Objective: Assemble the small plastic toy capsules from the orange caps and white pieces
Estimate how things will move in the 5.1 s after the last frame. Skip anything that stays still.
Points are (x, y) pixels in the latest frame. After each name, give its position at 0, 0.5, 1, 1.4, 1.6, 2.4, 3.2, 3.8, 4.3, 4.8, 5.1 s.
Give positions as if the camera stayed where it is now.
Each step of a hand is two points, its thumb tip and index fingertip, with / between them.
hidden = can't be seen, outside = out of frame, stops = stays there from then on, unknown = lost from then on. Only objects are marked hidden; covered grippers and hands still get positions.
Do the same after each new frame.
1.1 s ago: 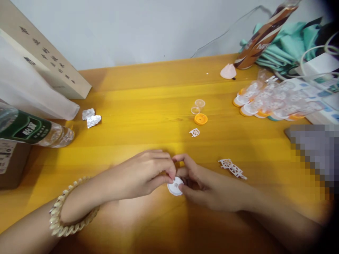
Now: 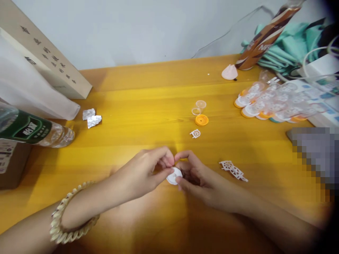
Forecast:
white round plastic base: (174, 176) (173, 164) (180, 161) (180, 173) (179, 172) (183, 177) (182, 160) (184, 162) (185, 168) (179, 173) (171, 176)
orange cap: (202, 120) (202, 120) (202, 120) (202, 120) (202, 120) (196, 121) (169, 156) (174, 162) (178, 168) (176, 171) (171, 171)
small white lattice piece: (195, 133) (195, 133) (195, 133) (195, 133) (192, 133) (178, 139) stops
left hand: (173, 170)/(173, 169) (173, 158)/(171, 154) (167, 143)/(168, 142) (202, 138)/(202, 127) (195, 137)/(197, 132) (195, 127)/(191, 127) (166, 162)/(172, 148) (169, 171)/(177, 153) (170, 176)/(183, 161) (170, 179)/(185, 166) (167, 177)/(177, 167)
right hand: (177, 178)/(175, 166) (177, 169)/(173, 158) (182, 171)/(181, 155) (181, 187)/(180, 164) (179, 187)/(179, 165) (182, 194)/(183, 170) (180, 171)/(182, 156) (180, 173)/(180, 157) (179, 178)/(180, 160) (178, 180)/(182, 164) (176, 183)/(179, 160)

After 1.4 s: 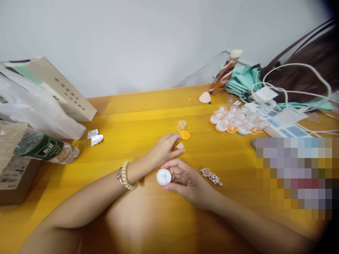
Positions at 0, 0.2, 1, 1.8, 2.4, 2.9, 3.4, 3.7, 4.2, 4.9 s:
white round plastic base: (164, 177) (164, 177) (165, 180) (167, 168) (168, 170) (168, 174) (164, 179) (159, 182) hidden hidden
orange cap: (185, 135) (185, 135) (177, 137) (157, 165) (161, 169) (163, 174) (161, 176) (159, 178) (161, 181) (161, 181)
small white lattice piece: (180, 146) (177, 146) (165, 152) (165, 152) (165, 152) (165, 152) (165, 152) (165, 152) (165, 152) (161, 151)
small white lattice piece: (205, 172) (205, 172) (205, 172) (205, 172) (205, 172) (205, 172) (205, 172) (205, 172) (204, 171) (183, 156)
left hand: (184, 150)/(184, 141) (179, 149)/(181, 145) (175, 141)/(173, 142) (154, 170)/(158, 158) (156, 177)/(162, 162) (158, 182)/(166, 167) (158, 184)/(168, 172) (156, 184)/(164, 174) (161, 186)/(166, 165) (161, 153)/(168, 149)
right hand: (164, 188)/(164, 171) (163, 189)/(164, 172) (164, 193)/(166, 175) (166, 177)/(167, 165) (166, 178)/(166, 166) (165, 183)/(166, 168) (163, 183)/(167, 171) (163, 188)/(165, 169) (204, 171)/(211, 171) (182, 154)/(186, 154)

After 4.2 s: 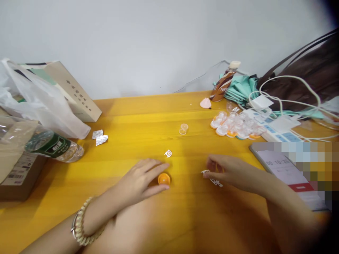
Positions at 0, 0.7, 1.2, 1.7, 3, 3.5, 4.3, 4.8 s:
small white lattice piece: (206, 173) (186, 157) (204, 140) (202, 140) (178, 164) (170, 160) (174, 159) (174, 159)
white lattice piece with stem: (216, 181) (216, 181) (216, 181) (202, 171) (178, 164) (171, 161) (174, 160) (175, 159)
left hand: (165, 185)/(170, 165) (164, 154)/(171, 151) (195, 168)/(192, 166) (200, 171)/(199, 171) (177, 164)/(182, 163) (168, 160)/(170, 157) (171, 161)/(173, 159) (177, 159)/(173, 161)
right hand: (206, 172)/(212, 173) (185, 156)/(189, 156) (205, 138)/(208, 139) (203, 140)/(201, 137) (182, 160)/(185, 156) (175, 164)/(175, 162) (176, 162)/(179, 161) (179, 162)/(181, 161)

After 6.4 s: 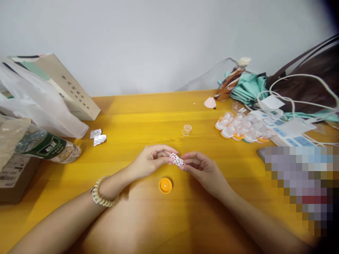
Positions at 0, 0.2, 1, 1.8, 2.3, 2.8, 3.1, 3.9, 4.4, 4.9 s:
orange cap: (165, 186) (165, 186) (165, 186) (165, 186) (165, 186) (165, 186) (165, 186) (169, 187) (181, 168) (185, 165)
small white lattice piece: (174, 157) (177, 162) (179, 162) (180, 163) (179, 163) (179, 164) (162, 176) (175, 166) (182, 161) (184, 156)
small white lattice piece: (180, 162) (179, 164) (179, 163) (181, 165) (180, 164) (180, 165) (163, 177) (175, 166) (182, 161) (184, 156)
white lattice piece with stem: (180, 163) (179, 164) (180, 163) (181, 165) (180, 164) (180, 165) (163, 177) (167, 186) (182, 161) (184, 157)
left hand: (174, 160)/(177, 154) (175, 165)/(181, 159) (180, 164)/(179, 162) (180, 166)/(182, 163) (181, 163)/(180, 164) (181, 164)/(179, 164) (164, 176)/(163, 177) (167, 184)/(165, 188) (177, 132)/(175, 129) (185, 135)/(186, 128)
right hand: (181, 166)/(183, 159) (180, 167)/(183, 159) (183, 167)/(186, 158) (187, 169)/(188, 162) (185, 168)/(185, 163) (183, 170)/(190, 162) (167, 199)/(171, 171) (166, 192)/(169, 184) (178, 174)/(175, 167) (183, 170)/(177, 164)

